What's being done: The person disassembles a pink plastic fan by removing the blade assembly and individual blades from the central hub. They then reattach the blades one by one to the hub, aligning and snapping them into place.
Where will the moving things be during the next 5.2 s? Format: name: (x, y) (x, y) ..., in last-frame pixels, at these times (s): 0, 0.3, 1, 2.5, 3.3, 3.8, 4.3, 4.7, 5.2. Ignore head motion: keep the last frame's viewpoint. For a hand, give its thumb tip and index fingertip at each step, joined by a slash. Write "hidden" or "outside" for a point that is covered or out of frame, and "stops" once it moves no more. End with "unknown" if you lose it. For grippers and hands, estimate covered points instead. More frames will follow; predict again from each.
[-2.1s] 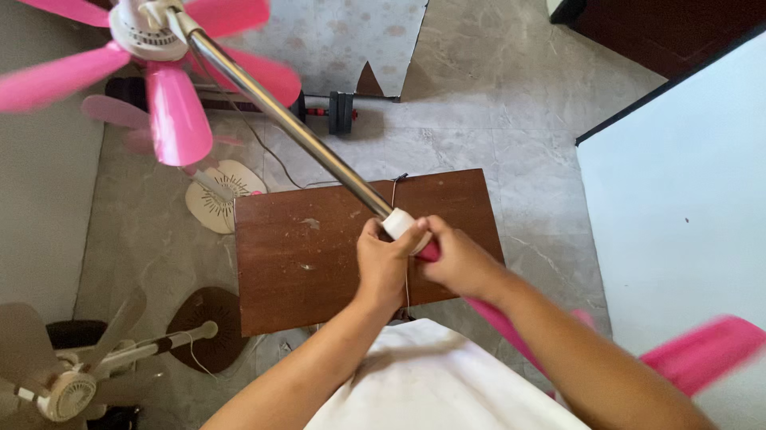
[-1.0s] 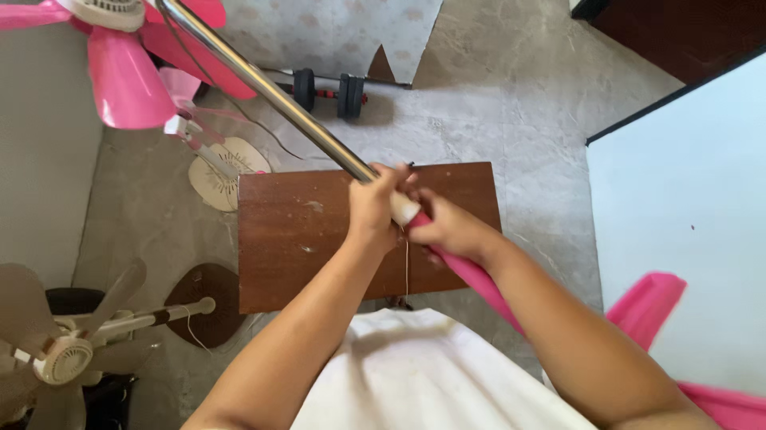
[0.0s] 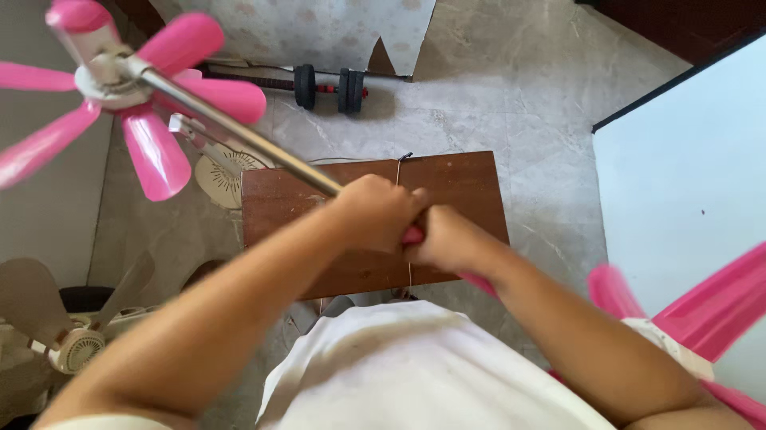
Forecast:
pink fan head with metal pole: (134, 69) (97, 38) (179, 17) (86, 148) (199, 145) (260, 165) (285, 184) (284, 190) (263, 198)
pink stand tube with white hub: (634, 346) (595, 350) (510, 334) (551, 295) (449, 193) (404, 184) (395, 185) (385, 181) (374, 182)
white ribbed locking collar: (378, 214) (366, 218) (394, 227) (469, 257) (527, 175) (475, 165) (466, 171) (468, 166) (464, 160)
left hand: (405, 236)/(401, 209) (382, 253)/(373, 244) (374, 234)/(373, 229) (307, 210)/(295, 199) (336, 281)/(338, 276) (326, 303)/(326, 301) (325, 299)/(322, 301) (323, 308)/(322, 309) (329, 304)/(337, 301)
right hand: (407, 252)/(416, 245) (394, 256)/(401, 239) (406, 263)/(417, 270) (466, 278)/(455, 254) (492, 175)/(498, 173) (444, 165)/(452, 163) (434, 173)/(440, 169) (434, 169)/(443, 165) (430, 167)/(437, 162)

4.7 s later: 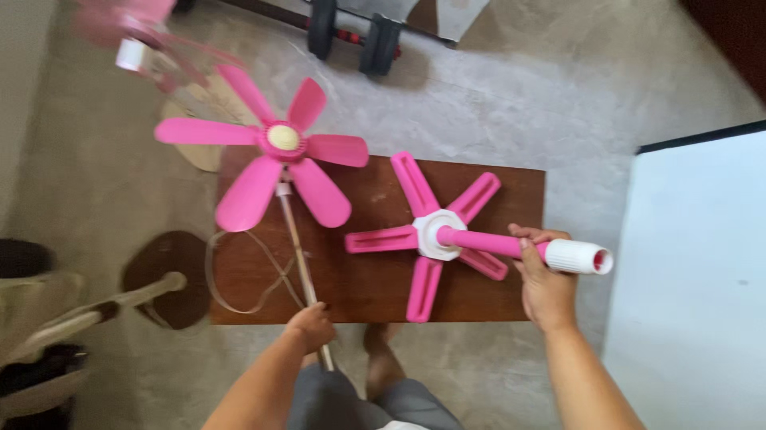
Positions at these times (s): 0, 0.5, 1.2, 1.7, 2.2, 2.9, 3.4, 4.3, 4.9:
pink fan head with metal pole: (283, 179) (249, 181) (200, 224) (207, 222) (188, 171) (199, 172) (291, 173) (286, 179) (288, 180)
pink stand tube with white hub: (448, 235) (431, 229) (426, 234) (434, 234) (441, 234) (454, 239) (443, 243) (437, 236) (443, 239)
white ribbed locking collar: (578, 257) (581, 253) (592, 254) (598, 255) (596, 259) (587, 252) (583, 256) (576, 253) (577, 254)
left hand: (320, 336)/(318, 336) (325, 327)/(333, 321) (325, 322)/(341, 318) (325, 329)/(337, 319) (299, 306)/(301, 296) (315, 309)/(315, 303) (325, 328)/(325, 319) (335, 327)/(340, 315) (335, 320)/(334, 309)

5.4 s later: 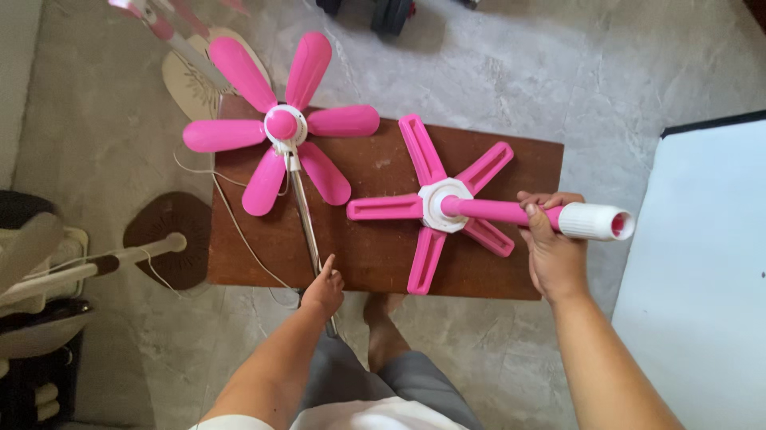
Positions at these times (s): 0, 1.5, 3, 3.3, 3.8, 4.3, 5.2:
pink stand tube with white hub: (452, 205) (496, 255) outside outside outside (489, 277) (500, 176)
white ribbed locking collar: (595, 222) outside outside outside (515, 305) (497, 281) (484, 223)
pink slotted base leg: hidden hidden hidden hidden outside (686, 268) (598, 151)
pink slotted base leg: hidden hidden hidden hidden outside (555, 351) (538, 224)
left hand: (325, 305)/(330, 293) (602, 351)/(610, 337) (535, 425)/(506, 372) (478, 400)/(451, 384) unknown
right hand: (528, 208)/(548, 205) outside outside (756, 376)/outside (510, 298)/(502, 278) (500, 279)/(500, 271) (508, 213)/(528, 187)

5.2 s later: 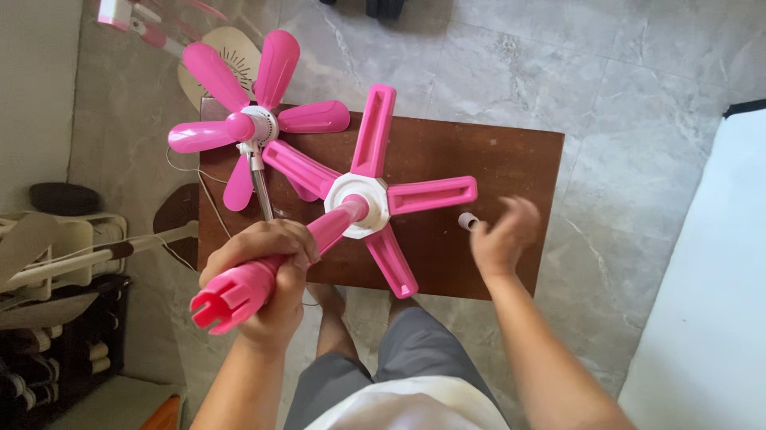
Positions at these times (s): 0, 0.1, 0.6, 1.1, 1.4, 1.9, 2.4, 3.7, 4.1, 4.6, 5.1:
pink stand tube with white hub: (353, 209) (354, 215) (359, 265) (332, 300) (340, 306) (323, 294) (320, 337) (341, 299) (378, 298) (388, 337) (417, 337)
pink slotted base leg: (433, 193) (423, 218) (436, 374) (394, 421) (444, 357) (566, 196) (444, 192) (363, 308) stops
pink slotted base leg: (391, 263) (384, 273) (376, 325) (378, 344) (396, 327) (409, 283) (403, 312) (409, 323) (441, 341) (454, 396) (485, 396)
left hand: (295, 257)/(292, 244) (294, 274)/(293, 267) outside/(85, 375) (341, 348)/(286, 297) (352, 325)/(334, 302) (333, 315)/(334, 303) (331, 349)/(327, 340) (350, 323)/(339, 295) (385, 323)/(383, 304) (392, 354)/(389, 321) (419, 361)/(419, 331)
right hand: (488, 217)/(506, 191) (440, 233)/(451, 198) (406, 266)/(419, 249) (369, 313)/(384, 274) (384, 321)/(408, 296) (549, 139)/(565, 136) (479, 182)/(493, 194) (339, 283)/(347, 236) (382, 270)/(385, 235) (388, 313)/(395, 261) (426, 286)/(426, 264)

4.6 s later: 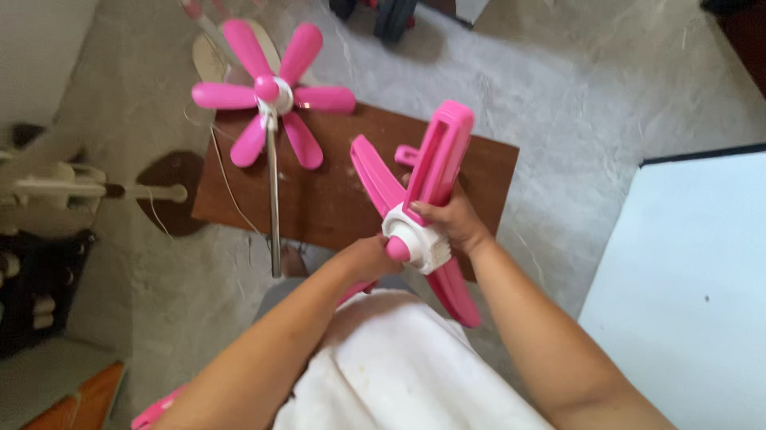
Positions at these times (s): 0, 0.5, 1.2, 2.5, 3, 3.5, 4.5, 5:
pink stand tube with white hub: (401, 246) (419, 260) (418, 271) (363, 205) (375, 227) (360, 229) (376, 229) (350, 235)
pink slotted base leg: (452, 293) (473, 304) (469, 314) (386, 243) (391, 270) (368, 272) (469, 283) (444, 304)
left hand: (400, 267)/(395, 250) (419, 279)/(417, 263) (416, 297)/(416, 277) (380, 219)/(380, 222) (387, 238)/(386, 242) (377, 240)/(379, 239) (359, 256)/(357, 232) (356, 262)/(340, 237)
right hand: (413, 207)/(419, 174) (433, 211)/(433, 199) (437, 233)/(441, 210) (397, 137)/(426, 127) (400, 154)/(427, 149) (384, 158)/(400, 157) (406, 256)/(399, 241) (396, 260)/(389, 260)

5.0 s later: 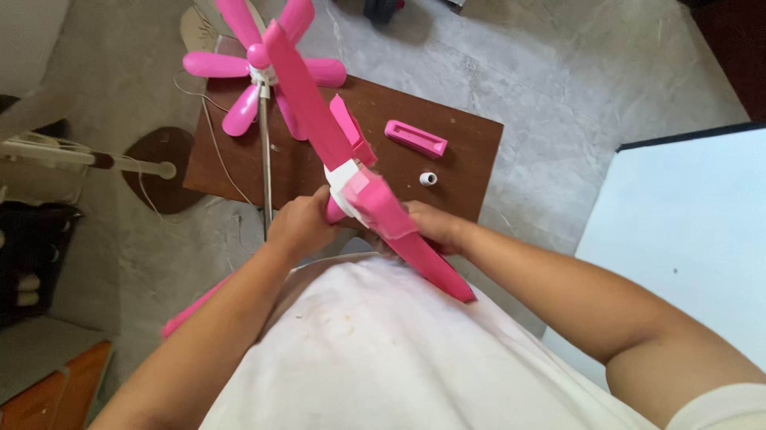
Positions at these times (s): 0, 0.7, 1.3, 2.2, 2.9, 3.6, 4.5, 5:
pink stand tube with white hub: (340, 201) (197, 234) (304, 224) (332, 224) (373, 191) (370, 208) (380, 235) (351, 221)
pink slotted base leg: (431, 264) (580, 114) (487, 157) (464, 159) stops
left hand: (346, 227)/(331, 204) (215, 260)/(199, 234) (303, 245)/(290, 230) (338, 230)/(323, 234) (380, 206)/(379, 213) (374, 231)/(377, 233) (358, 264)/(367, 235) (346, 184)/(326, 198)
right hand: (385, 223)/(378, 226) (589, 74)/(594, 62) (502, 167)/(490, 160) (443, 160)/(448, 158) (403, 115)/(437, 114) (417, 140)/(435, 147) (401, 186)/(399, 145) (366, 163)/(387, 115)

